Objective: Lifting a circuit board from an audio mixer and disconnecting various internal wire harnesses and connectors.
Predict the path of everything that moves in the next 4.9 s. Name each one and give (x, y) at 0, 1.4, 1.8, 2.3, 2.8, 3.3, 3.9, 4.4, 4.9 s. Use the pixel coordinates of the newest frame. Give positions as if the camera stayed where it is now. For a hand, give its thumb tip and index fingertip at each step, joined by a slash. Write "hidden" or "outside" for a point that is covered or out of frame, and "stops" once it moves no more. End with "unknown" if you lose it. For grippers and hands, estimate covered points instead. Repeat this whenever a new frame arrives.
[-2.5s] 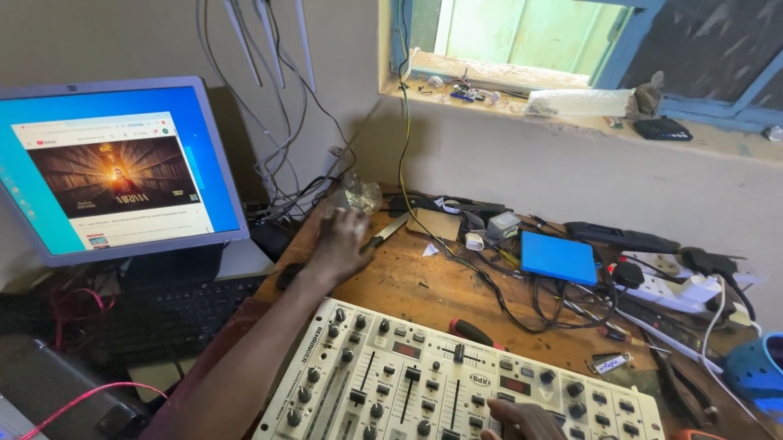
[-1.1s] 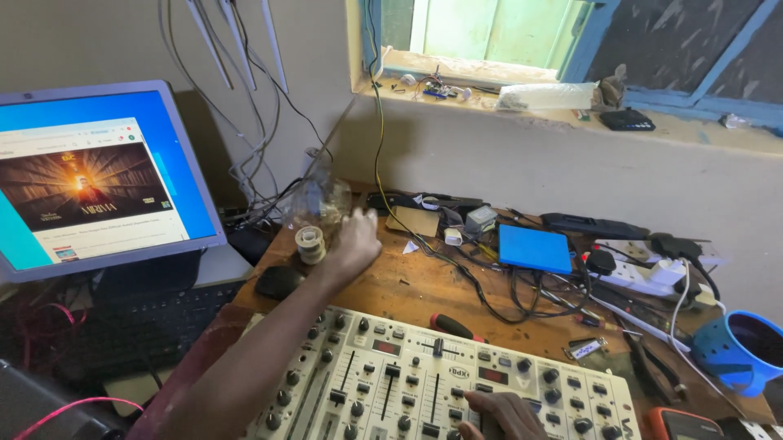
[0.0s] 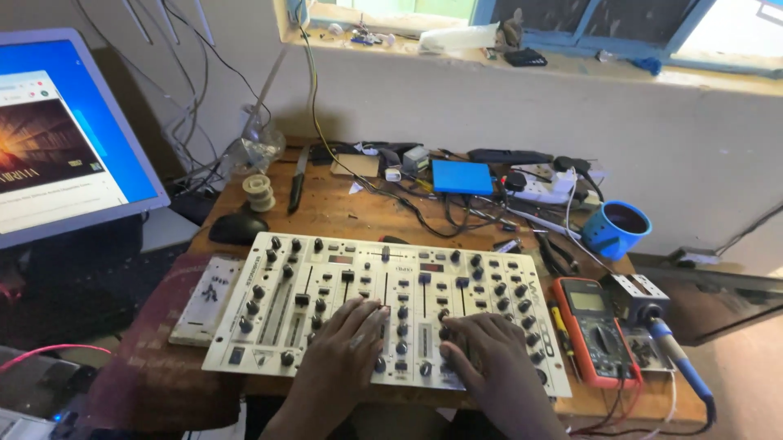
left hand: (381, 341)/(386, 308) (306, 322)/(298, 292) (330, 328)/(326, 303) (330, 329)/(326, 302) (330, 329)/(323, 294) (280, 298)/(252, 274) (251, 290)/(226, 269) (258, 293)/(248, 270) (254, 290)/(245, 264)
right hand: (443, 346)/(443, 323) (521, 329)/(531, 315) (527, 329)/(529, 312) (527, 330)/(533, 314) (524, 328)/(533, 309) stops

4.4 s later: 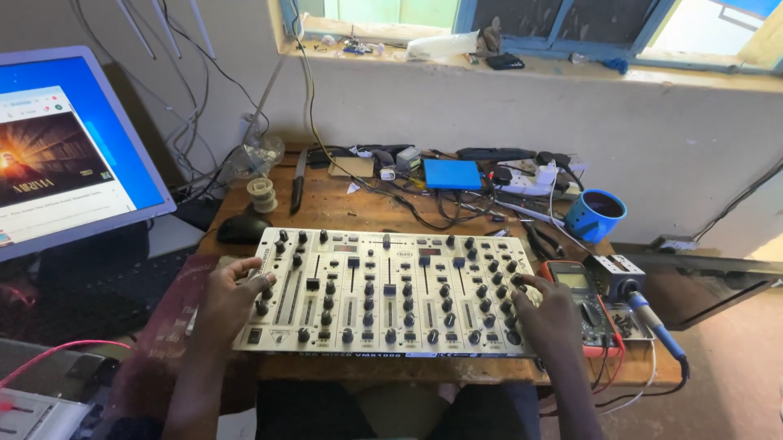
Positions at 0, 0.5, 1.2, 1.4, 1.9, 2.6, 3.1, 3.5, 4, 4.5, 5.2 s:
white mixer top panel with blue circuit board: (388, 291) (389, 294) (387, 292) (387, 293) (391, 290) (396, 276) (401, 242) (408, 233) (417, 225) (415, 223) (410, 219)
left hand: (274, 278)/(263, 260) (269, 277)/(259, 257) (267, 270)/(260, 256) (267, 270)/(260, 259) (271, 273)/(264, 263) (263, 248)/(271, 239) (253, 224)/(279, 212) (261, 215)/(283, 206) (281, 223)/(293, 207) (274, 213)/(289, 204) (282, 203)/(285, 200)
right hand: (514, 292)/(521, 279) (516, 297)/(523, 283) (518, 293)/(521, 281) (519, 293)/(521, 280) (520, 286)/(524, 274) (528, 282)/(530, 269) (537, 247)/(531, 238) (561, 269)/(546, 218) (573, 198)/(544, 211) (542, 201)/(534, 216) (468, 209)/(490, 199)

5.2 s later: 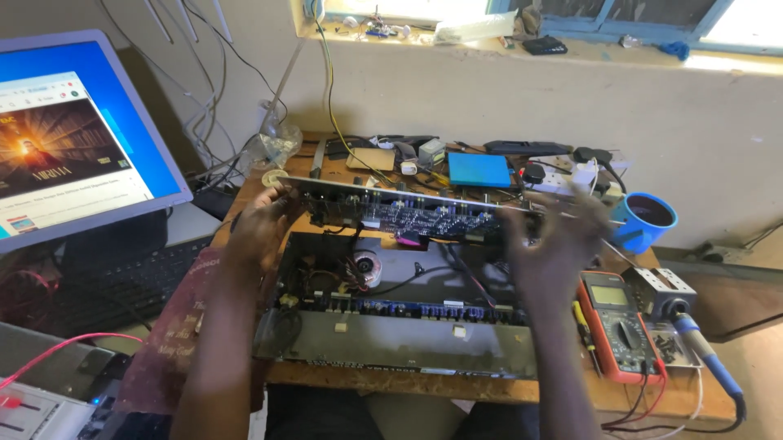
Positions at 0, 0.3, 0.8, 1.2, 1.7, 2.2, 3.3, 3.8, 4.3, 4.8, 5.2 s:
white mixer top panel with blue circuit board: (434, 214) (438, 212) (441, 203) (438, 189) (438, 189) (440, 186) (436, 186) (440, 189) stops
black cable with white connector: hidden hidden (431, 268) (431, 268) (431, 268) (443, 267) (447, 265) (452, 266) (450, 266) (451, 266) (458, 268)
left hand: (294, 193)/(298, 190) (295, 189)/(298, 185) (296, 188)/(294, 177) (305, 185)/(290, 170) (393, 239)/(414, 238) (423, 250)/(424, 253) (422, 245)/(425, 241) (457, 225)/(458, 231) (463, 218)/(463, 223) stops
right hand: (502, 208)/(528, 197) (440, 234)/(452, 192) (454, 209)/(457, 185) (449, 178)/(452, 158) (440, 180)/(441, 154) (440, 174)/(439, 148) stops

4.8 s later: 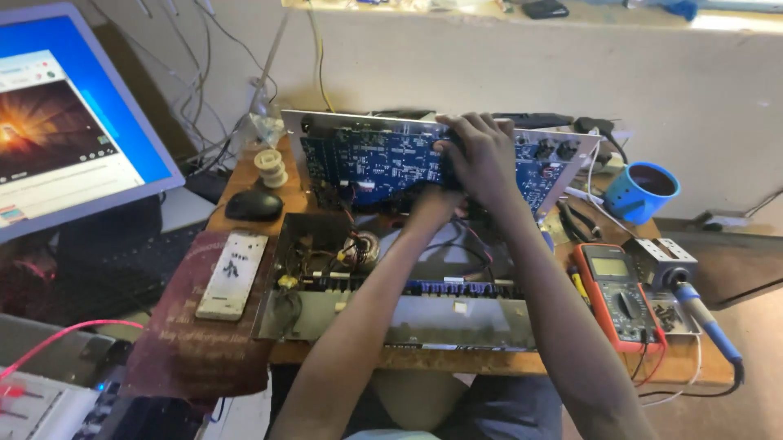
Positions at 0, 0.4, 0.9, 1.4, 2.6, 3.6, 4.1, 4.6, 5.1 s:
left hand: (465, 196)/(468, 203) (462, 198)/(464, 199) (461, 201)/(463, 198) (450, 203)/(458, 212) (468, 171)/(483, 163) (491, 164)/(496, 146) stops
right hand: (435, 146)/(436, 117) (436, 151)/(439, 122) (472, 155)/(472, 138) (480, 199)/(475, 206) (470, 201)/(467, 214) (471, 206)/(463, 208) (472, 207)/(465, 215) (466, 204)/(457, 212) (476, 203)/(465, 210)

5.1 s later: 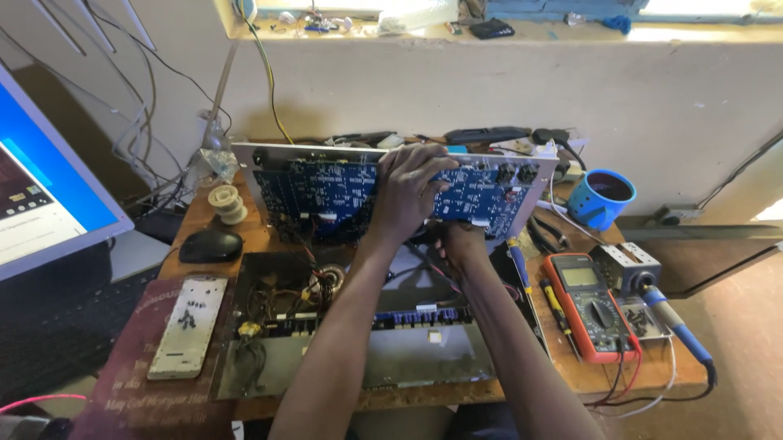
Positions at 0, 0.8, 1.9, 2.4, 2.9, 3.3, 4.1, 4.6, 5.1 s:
red and black wire harness with white connector: (438, 271) (439, 270) (439, 270) (439, 270) (426, 254) (430, 263) (415, 279) (405, 293) (394, 308)
left hand: (457, 185)/(458, 166) (453, 194)/(458, 166) (463, 191)/(463, 153) (444, 189)/(422, 150) (442, 189)/(424, 152) (445, 186)/(425, 154) (433, 188)/(422, 149) (401, 179)/(404, 149) (308, 230)/(305, 223)
right hand: (445, 222)/(435, 229) (482, 240)/(477, 238) (456, 245)/(450, 245) (478, 243)/(475, 235) (416, 236)/(423, 244) (413, 226)/(422, 224) (419, 247)/(416, 244) (400, 194)/(398, 172) (373, 199)/(370, 164)

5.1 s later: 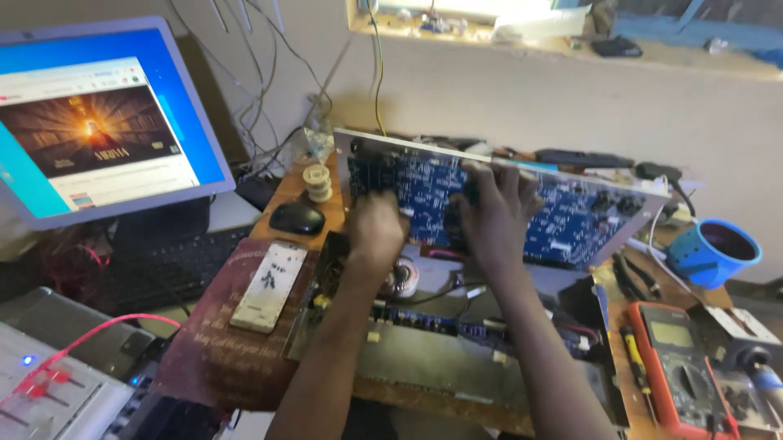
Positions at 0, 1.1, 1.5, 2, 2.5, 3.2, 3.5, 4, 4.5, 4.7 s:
white mixer top panel with blue circuit board: (489, 208) (487, 207) (489, 205) (488, 205) (489, 205) (490, 203) (491, 202) (485, 193) (471, 199) (471, 202)
red and brown wire harness: hidden (381, 282) (384, 280) (384, 280) (379, 279) (350, 277) (370, 291) stops
left hand: (390, 220)/(389, 213) (377, 216)/(383, 218) (373, 211)/(376, 213) (379, 212)/(375, 215) (372, 222)/(370, 221) (370, 243)/(354, 209) (355, 215)/(355, 204) (369, 170)/(326, 154) (364, 125)/(351, 132) (359, 136)/(340, 145)
right hand: (461, 203)/(468, 168) (441, 212)/(466, 168) (439, 211)/(464, 165) (441, 211)/(464, 167) (447, 208)/(466, 169) (444, 206)/(465, 165) (442, 204)/(465, 163) (472, 179)/(470, 154) (542, 206)/(552, 196) (581, 232)/(613, 243)

